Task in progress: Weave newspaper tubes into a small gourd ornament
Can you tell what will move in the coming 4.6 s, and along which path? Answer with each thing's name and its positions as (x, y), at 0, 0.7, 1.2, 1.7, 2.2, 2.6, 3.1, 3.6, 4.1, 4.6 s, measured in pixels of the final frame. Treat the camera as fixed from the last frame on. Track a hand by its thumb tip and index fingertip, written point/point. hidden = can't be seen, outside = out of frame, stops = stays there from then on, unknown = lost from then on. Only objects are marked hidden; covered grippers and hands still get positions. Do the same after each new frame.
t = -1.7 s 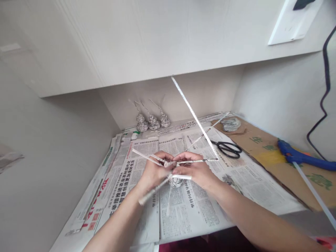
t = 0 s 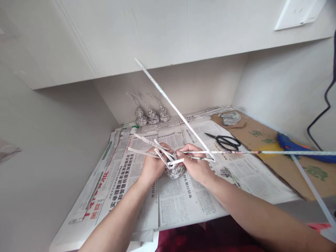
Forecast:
right hand: (178, 152)/(178, 156) (181, 146)/(181, 148) (200, 126)/(191, 135) (177, 150)/(176, 149) (177, 154)/(179, 151) (180, 145)/(181, 145) (178, 152)/(180, 146) (177, 150)/(176, 154) (176, 153)/(176, 155) (177, 153)/(176, 155)

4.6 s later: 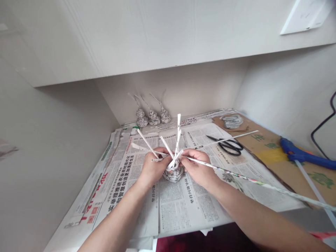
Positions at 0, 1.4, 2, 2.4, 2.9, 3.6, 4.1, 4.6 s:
left hand: (173, 156)/(175, 153) (168, 155)/(172, 153) (173, 160)/(177, 149) (174, 160)/(178, 150) (167, 154)/(169, 155) (170, 152)/(171, 153) stops
right hand: (179, 157)/(177, 158) (172, 154)/(173, 153) (180, 149)/(179, 149) (179, 149)/(179, 150) (176, 152)/(175, 152) (177, 153)/(176, 147) (179, 148)/(179, 151) (178, 149)/(176, 150)

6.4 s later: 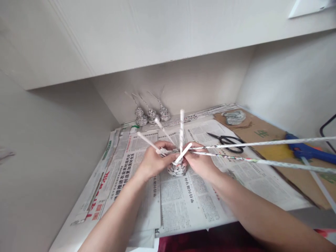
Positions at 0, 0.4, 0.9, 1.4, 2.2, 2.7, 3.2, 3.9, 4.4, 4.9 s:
left hand: (176, 156)/(175, 149) (170, 155)/(173, 150) (172, 155)/(175, 157) (176, 155)/(173, 154) (177, 155)/(177, 154) (172, 156)/(176, 153) (172, 155)/(173, 155) (174, 153)/(176, 154) (176, 152)/(177, 151) (175, 152)/(178, 150)
right hand: (180, 150)/(183, 152) (179, 151)/(181, 153) (177, 155)/(180, 154) (179, 153)/(181, 154) (178, 153)/(181, 156) (179, 152)/(179, 151) (177, 155)/(178, 151) (181, 151)/(184, 151) (183, 145)/(186, 149) (184, 143)/(184, 149)

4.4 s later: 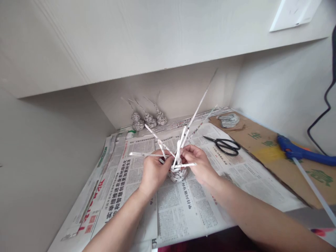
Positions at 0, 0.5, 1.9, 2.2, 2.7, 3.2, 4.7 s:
right hand: (179, 149)/(182, 154) (180, 148)/(180, 154) (176, 155)/(178, 154) (176, 156)/(178, 157) (176, 156)/(175, 154) (177, 157)/(176, 153) (176, 156)/(181, 157)

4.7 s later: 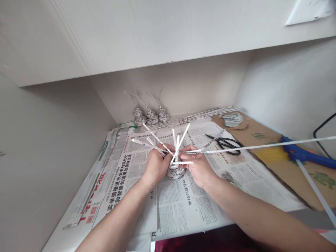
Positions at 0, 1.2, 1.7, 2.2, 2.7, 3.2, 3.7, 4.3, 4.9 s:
right hand: (178, 152)/(183, 153) (178, 150)/(178, 155) (178, 152)/(182, 154) (180, 153)/(178, 151) (175, 152)/(176, 151) (170, 155)/(169, 152) (180, 150)/(181, 150) (179, 148)/(177, 148) (179, 151)/(179, 146)

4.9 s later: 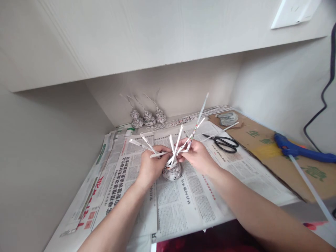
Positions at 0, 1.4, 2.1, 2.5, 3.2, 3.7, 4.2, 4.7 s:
left hand: (169, 154)/(172, 153) (175, 156)/(176, 155) (176, 156)/(175, 153) (174, 154)/(174, 155) (170, 152)/(173, 152) (174, 153)/(173, 152) (171, 155)/(172, 154) (165, 153)/(169, 152)
right hand: (176, 151)/(177, 147) (177, 152)/(175, 149) (174, 151)/(173, 149) (175, 156)/(180, 161) (180, 158)/(183, 162) (180, 159)/(176, 154) (180, 157)/(178, 154) (182, 147)/(177, 145)

